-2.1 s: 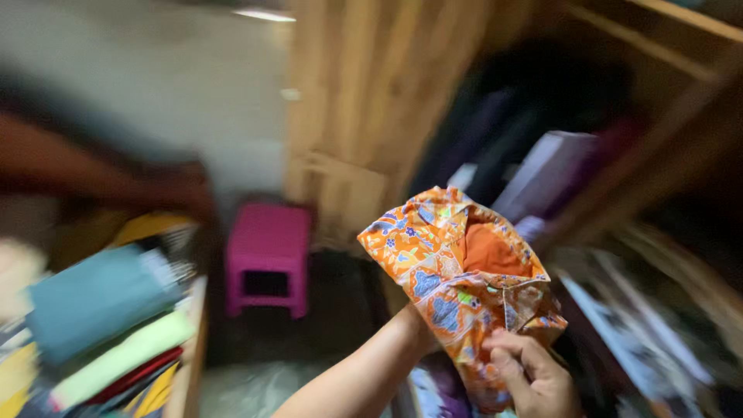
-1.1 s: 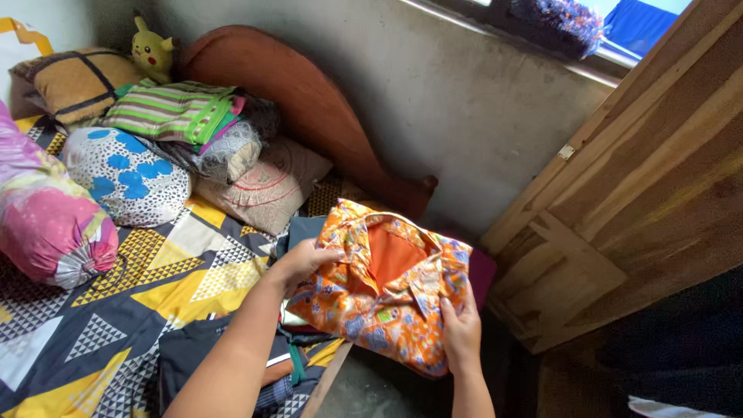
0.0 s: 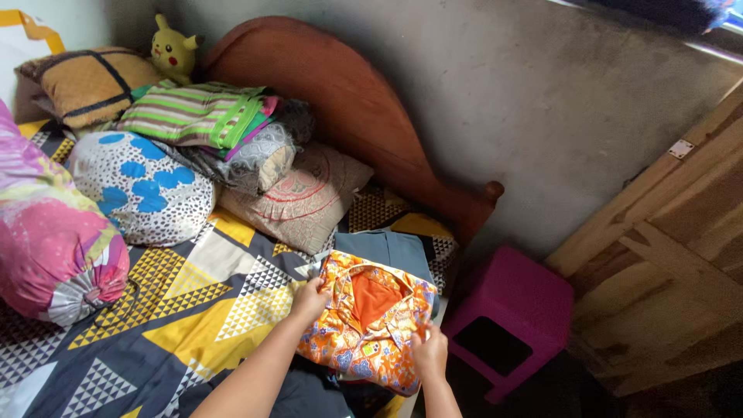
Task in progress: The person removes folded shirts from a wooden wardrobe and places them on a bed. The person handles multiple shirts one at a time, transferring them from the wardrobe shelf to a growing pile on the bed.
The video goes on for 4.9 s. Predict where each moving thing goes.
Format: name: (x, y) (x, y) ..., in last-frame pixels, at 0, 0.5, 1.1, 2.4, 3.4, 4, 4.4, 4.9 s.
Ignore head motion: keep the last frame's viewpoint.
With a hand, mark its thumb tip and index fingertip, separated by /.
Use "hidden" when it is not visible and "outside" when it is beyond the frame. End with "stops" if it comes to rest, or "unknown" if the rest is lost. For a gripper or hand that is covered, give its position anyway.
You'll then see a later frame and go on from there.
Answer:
orange patterned shirt: (369, 320) (361, 315) (355, 313) (364, 322) (381, 309) (392, 306) (403, 300) (411, 314)
left hand: (331, 290)/(324, 281) (325, 278)/(319, 274) (322, 299)/(304, 272) (320, 321)/(310, 294) (329, 285)/(327, 284) (364, 280)/(363, 252) (374, 274)/(387, 257) (397, 275)/(399, 272)
right hand: (416, 330)/(430, 322) (415, 324)/(432, 317) (398, 328)/(418, 305) (398, 335)/(433, 315) (423, 327)/(421, 322) (428, 321)/(427, 320) (430, 330)/(428, 328) (418, 301)/(434, 285)

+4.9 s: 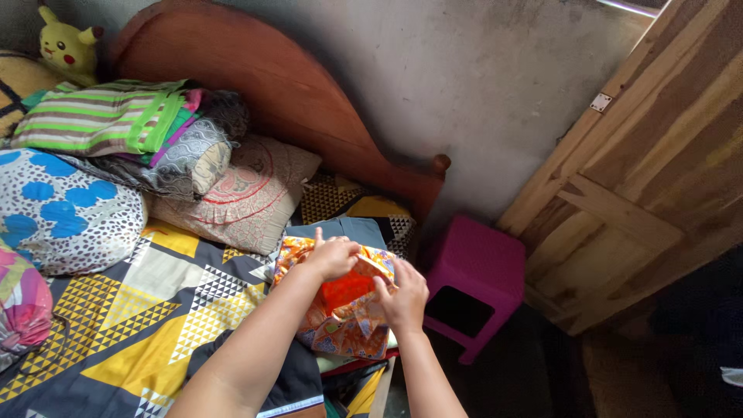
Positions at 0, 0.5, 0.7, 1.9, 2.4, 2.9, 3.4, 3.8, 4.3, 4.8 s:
orange patterned shirt: (340, 298) (339, 304) (340, 305) (334, 293) (378, 306) stops
black T-shirt with white and brown stripes: (288, 377) (288, 377) (288, 377) (288, 377) (238, 374) (301, 363) (337, 267) (305, 311) (317, 328) hidden
left hand: (356, 257)/(358, 254) (346, 262)/(347, 259) (346, 260)/(344, 259) (327, 314)/(333, 290) (308, 305)/(307, 294) (312, 251)/(308, 254) (301, 215)/(298, 213) (358, 306)/(338, 289) (560, 347)/(571, 338) outside
right hand: (377, 280)/(392, 261) (386, 276)/(380, 280) (381, 280)/(375, 283) (350, 336)/(363, 306) (286, 389)/(304, 359) (341, 321)/(330, 289) (370, 277)/(356, 248) (363, 325)/(371, 308) (574, 356)/(571, 329) outside

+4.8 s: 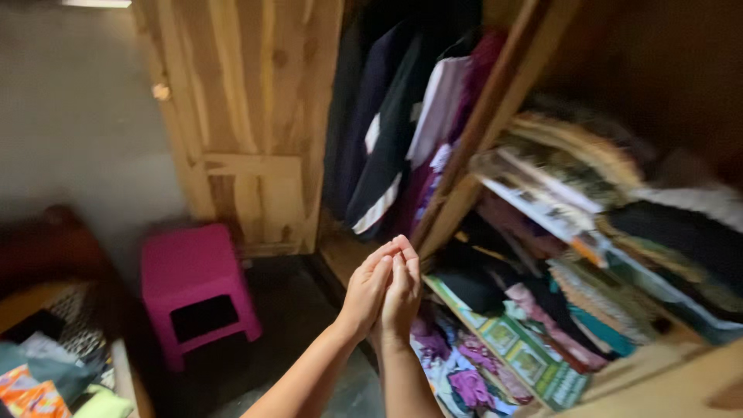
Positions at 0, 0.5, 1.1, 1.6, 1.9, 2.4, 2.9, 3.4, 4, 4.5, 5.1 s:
blue-gray striped collared shirt: (569, 118) (569, 118) (569, 118) (569, 118) (585, 111) (579, 119) (554, 158) (498, 187) (337, 218) (141, 310) (36, 398)
left hand: (388, 259)/(401, 247) (479, 230)/(486, 222) (513, 181)/(511, 167) (541, 169)/(534, 154) (553, 171)/(544, 155) (567, 146)/(581, 152) (546, 146)/(572, 148) (455, 146)/(483, 144) (245, 195)/(280, 177) (9, 312)/(62, 288) outside
right hand: (403, 255)/(398, 238) (492, 228)/(491, 213) (523, 181)/(535, 165) (569, 158)/(587, 141) (590, 137)/(599, 125) (599, 140)/(598, 137) (595, 191)/(601, 180) (549, 198)/(556, 187) (388, 194)/(378, 201) (207, 250)/(199, 254) (100, 349)/(93, 346)

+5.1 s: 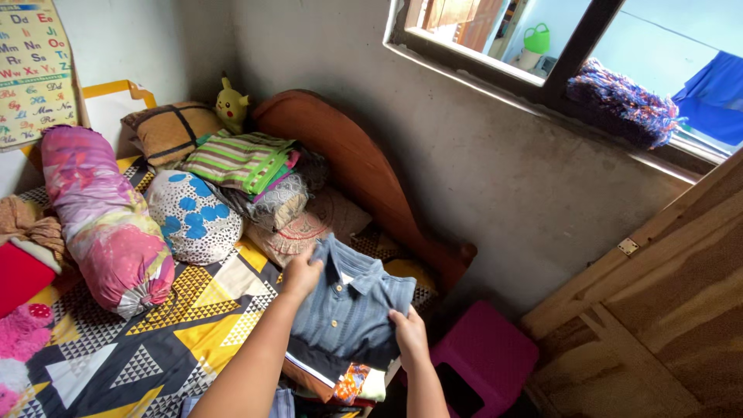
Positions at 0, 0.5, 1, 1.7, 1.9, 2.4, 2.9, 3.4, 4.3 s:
blue-gray striped collared shirt: (352, 302) (336, 314) stops
left hand: (321, 262)/(314, 248) (470, 290)/(459, 267) outside unknown
right hand: (391, 311)/(389, 300) (479, 307)/(488, 296) outside unknown

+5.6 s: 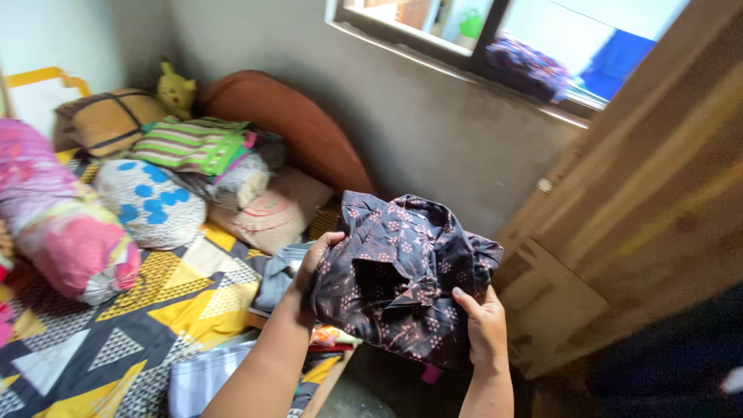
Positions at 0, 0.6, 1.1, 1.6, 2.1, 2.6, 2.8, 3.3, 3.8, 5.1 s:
dark floral batik shirt: (404, 276) (326, 258) (316, 258) stops
left hand: (342, 234)/(367, 242) (283, 241)/(291, 238) (298, 217)/(283, 203) (434, 255)/(433, 236) (584, 377)/(592, 369) outside outside outside outside outside
right hand: (456, 290)/(459, 272) (366, 244)/(364, 234) (344, 236)/(360, 222) (442, 254)/(456, 238) (602, 390)/(625, 371) outside outside outside outside outside

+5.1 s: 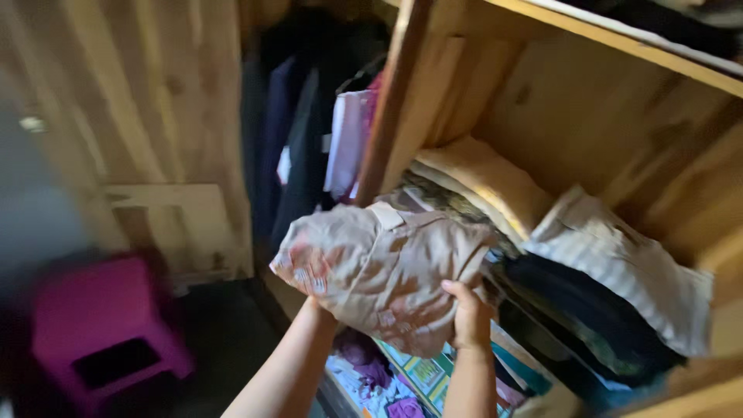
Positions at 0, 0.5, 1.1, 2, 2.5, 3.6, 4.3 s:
beige shirt with orange motif: (383, 273) (243, 325) outside outside outside outside hidden
left hand: (317, 221)/(372, 215) (126, 295)/(176, 269) outside outside outside (164, 316)/(170, 284) (513, 293)/(514, 271)
right hand: (450, 285)/(450, 271) (334, 299)/(317, 289) outside outside outside (183, 310)/(206, 275) (526, 283)/(585, 268)

